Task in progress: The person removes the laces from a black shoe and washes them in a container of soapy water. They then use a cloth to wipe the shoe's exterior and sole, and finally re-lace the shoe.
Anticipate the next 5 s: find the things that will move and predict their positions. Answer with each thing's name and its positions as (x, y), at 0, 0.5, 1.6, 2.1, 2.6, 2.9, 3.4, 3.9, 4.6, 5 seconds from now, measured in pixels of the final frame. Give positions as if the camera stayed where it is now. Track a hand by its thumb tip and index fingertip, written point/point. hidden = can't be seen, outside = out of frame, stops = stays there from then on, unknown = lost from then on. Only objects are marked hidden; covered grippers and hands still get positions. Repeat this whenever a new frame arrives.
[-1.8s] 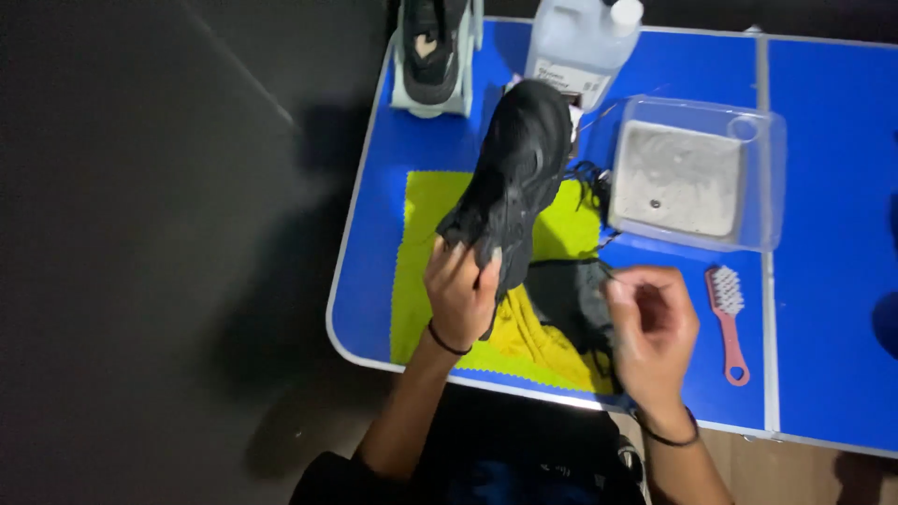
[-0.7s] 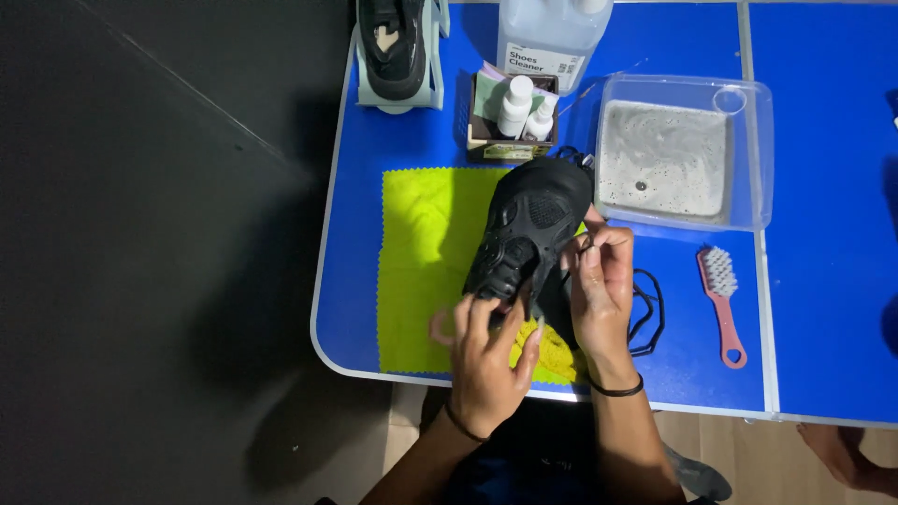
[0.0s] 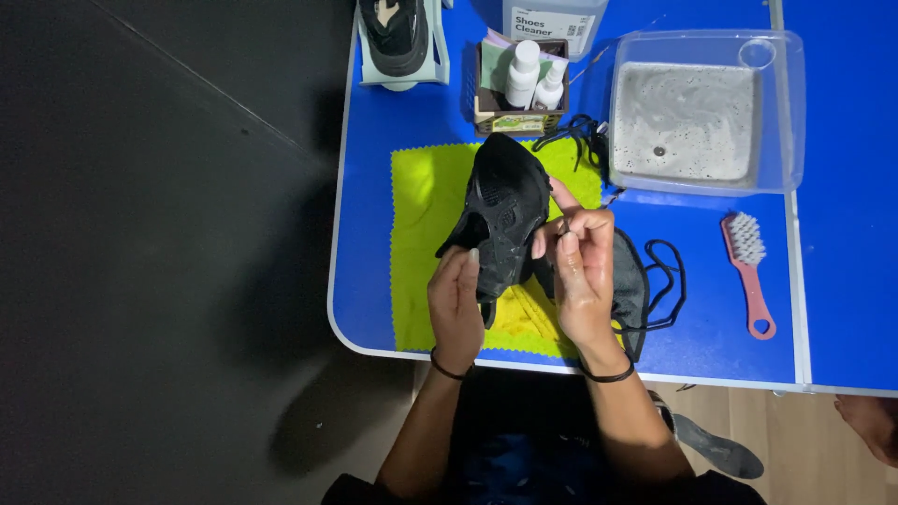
black shoelace: (588, 144) (582, 146) (579, 145) (564, 149) (561, 155) (564, 154) (562, 145) (563, 152) stops
left hand: (468, 259)/(491, 264) (473, 263)/(489, 247) (515, 285)/(517, 258) (523, 278)/(521, 240) (533, 279)/(530, 240) (536, 279)/(534, 240) (542, 281)/(543, 242) (530, 275)/(532, 230) (520, 275)/(522, 226) (521, 278)/(531, 231)
right hand: (570, 232)/(571, 236) (571, 228)/(571, 233) (568, 233)/(572, 237) (560, 249)/(552, 248) (570, 244)/(562, 244) (574, 244)/(565, 246) (588, 239)/(575, 238) (590, 228)/(577, 237) (564, 228)/(557, 234) (577, 233)/(561, 239)

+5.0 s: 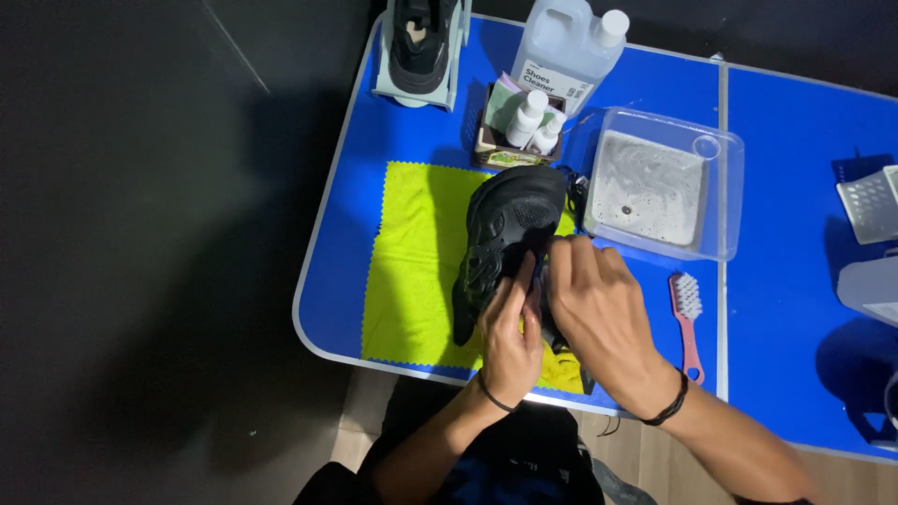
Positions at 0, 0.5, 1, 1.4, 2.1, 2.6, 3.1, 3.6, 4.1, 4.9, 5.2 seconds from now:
black sneaker: (505, 236) (497, 228) (494, 237) (494, 245) (496, 243) (495, 246) (493, 240) (487, 230) (477, 230) (473, 238) (477, 238)
left hand: (523, 294)/(539, 251) (523, 285)/(519, 245) (519, 294)/(508, 249) (505, 290)/(515, 277) (517, 278)/(517, 253) (521, 283)/(519, 256) (507, 280)/(512, 254) (510, 268)/(507, 238) (507, 269)/(500, 237) (488, 263)/(502, 255) (498, 264)/(511, 262)
right hand: (578, 260)/(563, 264) (546, 226)/(538, 234) (541, 243)/(535, 251) (539, 251)/(532, 258) (540, 253)/(538, 259) (549, 251)/(542, 259) (536, 248)/(532, 256) (529, 229)/(526, 237) (513, 228)/(521, 226) (491, 265)/(525, 205) (509, 259)/(527, 200)

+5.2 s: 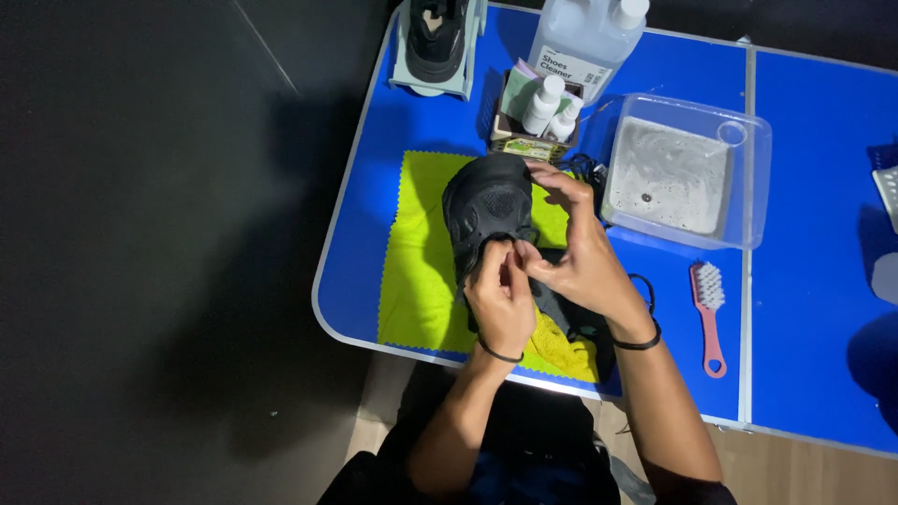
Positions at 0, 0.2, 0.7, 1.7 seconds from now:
black sneaker: (488, 224) (491, 226) (494, 258) (503, 257)
black shoelace: (586, 174) (593, 176) (604, 182) (596, 174)
left hand: (509, 252)/(523, 249) (525, 272)/(532, 277) (461, 255)/(448, 184) (490, 242)/(506, 191)
right hand: (520, 245)/(537, 185) (529, 248)/(535, 191) (530, 264)/(522, 231) (527, 283)/(538, 258)

